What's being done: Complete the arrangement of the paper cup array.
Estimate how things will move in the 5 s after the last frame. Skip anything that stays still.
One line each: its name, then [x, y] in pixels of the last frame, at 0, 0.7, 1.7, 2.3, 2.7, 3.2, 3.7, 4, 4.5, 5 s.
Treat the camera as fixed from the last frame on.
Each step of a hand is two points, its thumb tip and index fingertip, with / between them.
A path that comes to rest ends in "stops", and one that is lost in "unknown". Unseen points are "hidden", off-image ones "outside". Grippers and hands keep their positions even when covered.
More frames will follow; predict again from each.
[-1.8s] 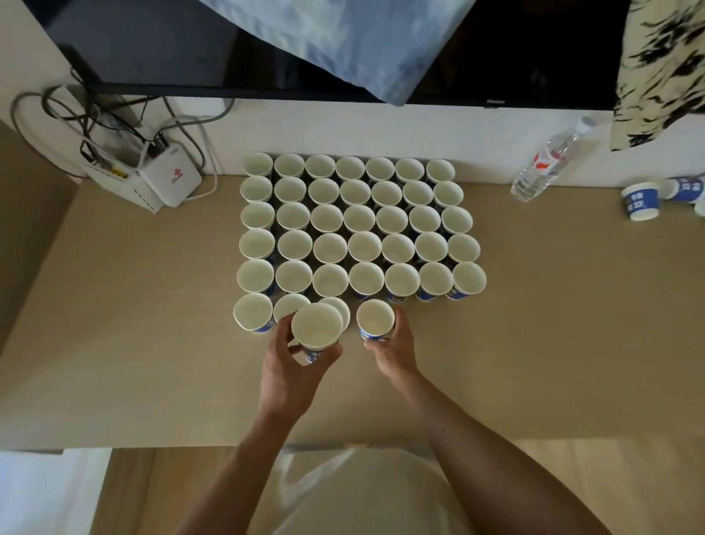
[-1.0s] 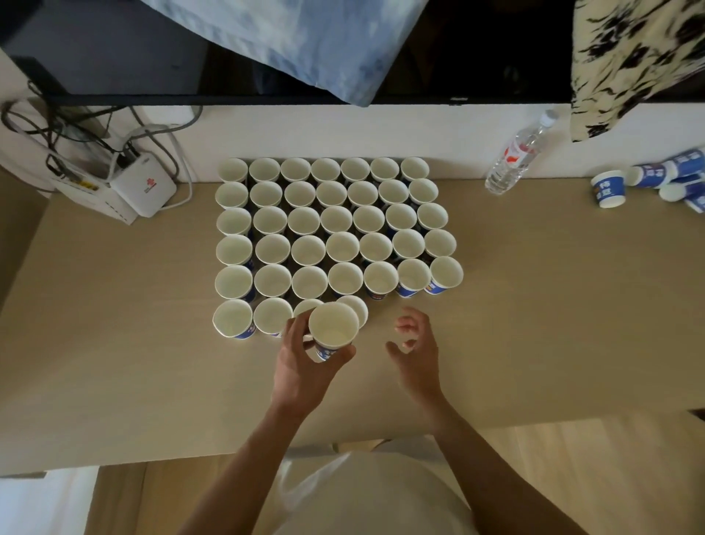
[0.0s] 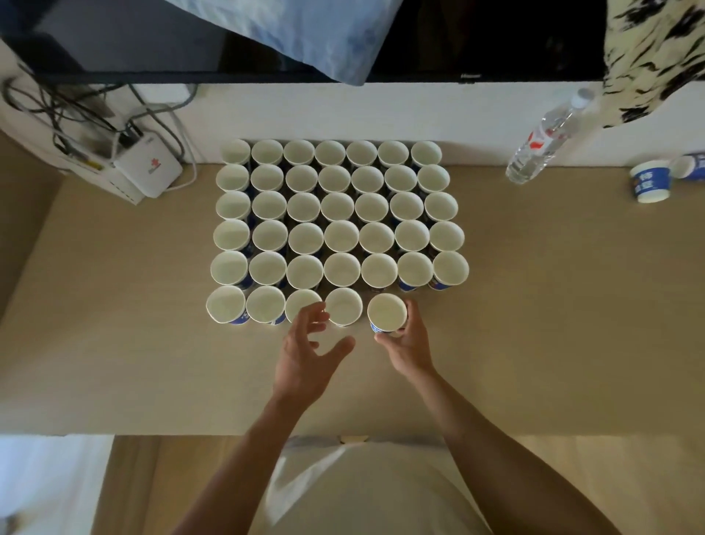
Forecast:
left hand: [350, 341]/[325, 306] [341, 345]/[322, 318] [659, 356]/[652, 323] outside outside outside outside outside outside outside
right hand: [376, 336]/[392, 307] [379, 338]/[401, 305] [656, 349]/[677, 326] outside outside outside outside outside outside outside

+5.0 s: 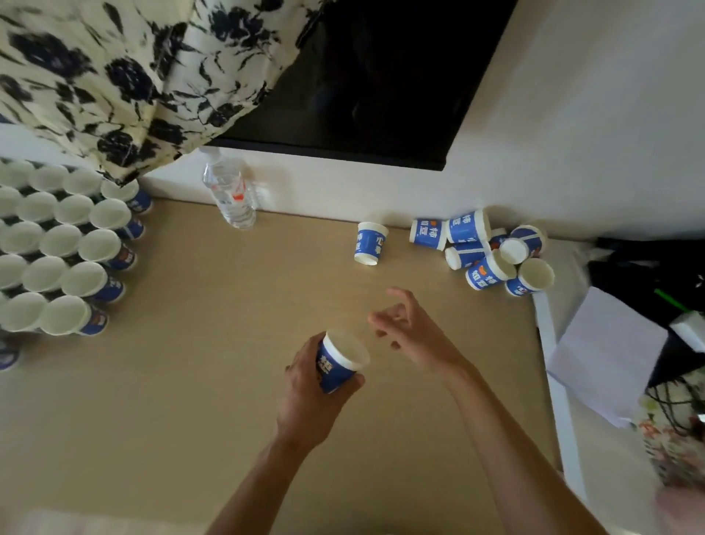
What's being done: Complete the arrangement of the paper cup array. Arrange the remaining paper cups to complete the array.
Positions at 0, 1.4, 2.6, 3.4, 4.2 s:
blue and white paper cup: [339, 360] [298, 385] outside outside outside
blue and white paper cup: [370, 243] [371, 339] outside outside [14, 367]
left hand: [362, 380]/[336, 337] [336, 410]/[297, 373] outside outside outside
right hand: [364, 318]/[384, 292] [356, 360]/[376, 323] outside outside outside/[37, 353]

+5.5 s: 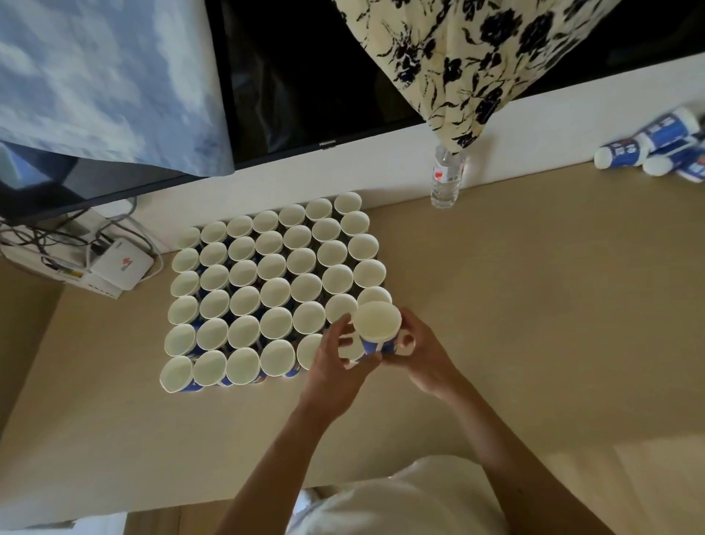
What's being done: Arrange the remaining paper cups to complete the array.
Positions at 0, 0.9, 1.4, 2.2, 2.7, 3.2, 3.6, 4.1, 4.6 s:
blue and white paper cup: [377, 327] [387, 337] stops
left hand: [381, 353]/[355, 315] [355, 357]/[340, 336] [373, 364]/[355, 344] [643, 406]/[565, 358] outside outside outside outside outside
right hand: [373, 359]/[380, 320] [387, 359]/[391, 325] [413, 370]/[427, 333] [590, 359]/[578, 307] outside outside outside outside outside

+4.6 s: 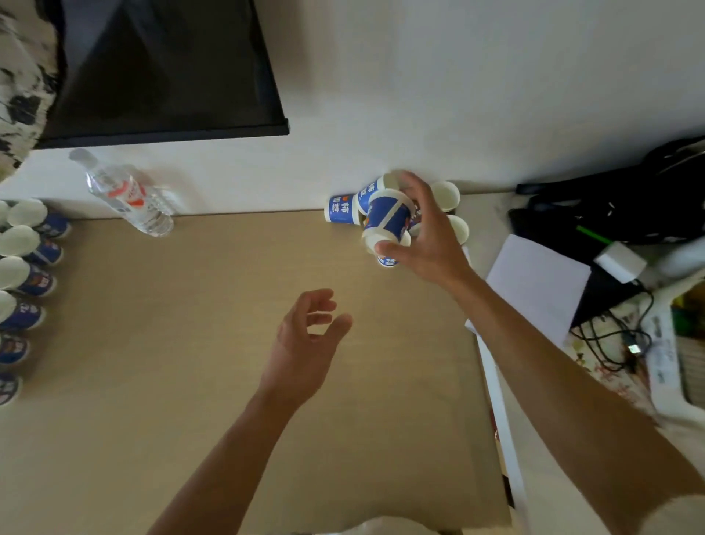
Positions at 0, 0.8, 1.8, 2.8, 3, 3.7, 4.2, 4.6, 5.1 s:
blue and white paper cup: [388, 221] [306, 289] [126, 395] outside outside outside outside outside outside
blue and white paper cup: [389, 259] [392, 242] [291, 317] outside outside outside outside outside outside
left hand: [345, 316]/[333, 294] [328, 307]/[303, 286] [167, 404]/[141, 375] outside outside outside outside outside outside
right hand: [376, 242]/[401, 181] [371, 257]/[398, 222] [266, 336]/[287, 301] outside outside outside outside outside outside

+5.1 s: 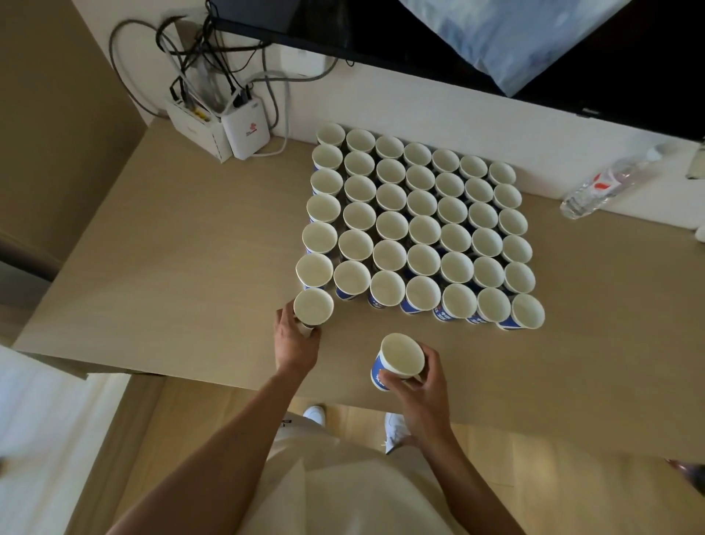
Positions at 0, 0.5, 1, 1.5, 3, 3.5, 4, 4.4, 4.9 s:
blue and white paper cup: [398, 360] [380, 353] [348, 320] [344, 318] hidden hidden hidden hidden hidden
left hand: [320, 331]/[301, 306] [311, 346]/[289, 316] [307, 351]/[283, 323] [302, 355]/[278, 329] outside outside outside outside outside
right hand: [381, 376]/[405, 348] [367, 368]/[392, 339] [338, 331]/[365, 304] [340, 330]/[363, 307] outside outside outside outside outside

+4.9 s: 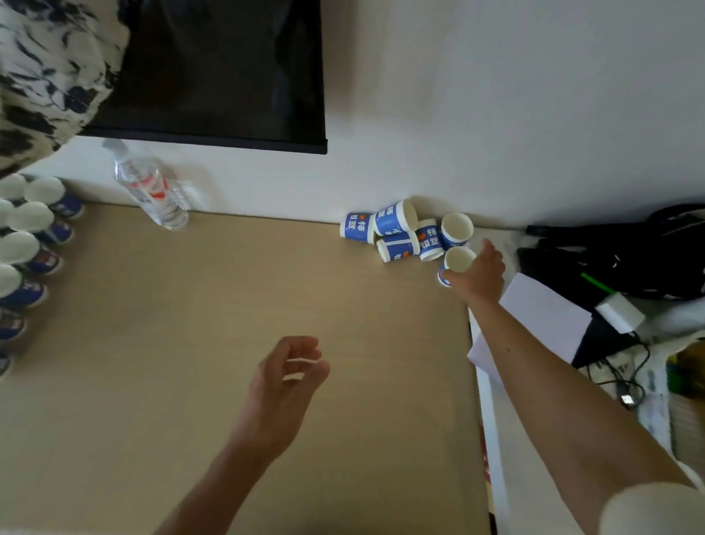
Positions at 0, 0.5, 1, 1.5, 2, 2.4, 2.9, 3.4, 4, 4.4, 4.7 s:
blue and white paper cup: [456, 266] [448, 260] [387, 276] [342, 293] [334, 296] [303, 322] [223, 397] outside outside outside outside
blue and white paper cup: [394, 218] [394, 218] [394, 218] [394, 216] [394, 217] [427, 240] [356, 356] [68, 470] outside outside outside
left hand: [325, 363]/[318, 348] [358, 356]/[353, 337] [404, 300]/[383, 260] [366, 308]/[341, 276] [359, 310]/[332, 278] [328, 337]/[304, 306] [250, 418]/[221, 386] outside outside outside outside
right hand: [443, 273]/[485, 244] [437, 265]/[466, 239] [379, 282]/[396, 231] [388, 215]/[418, 210] [383, 219]/[415, 210] [417, 241]/[444, 231] [339, 367]/[371, 340] [33, 512]/[68, 450] outside outside outside

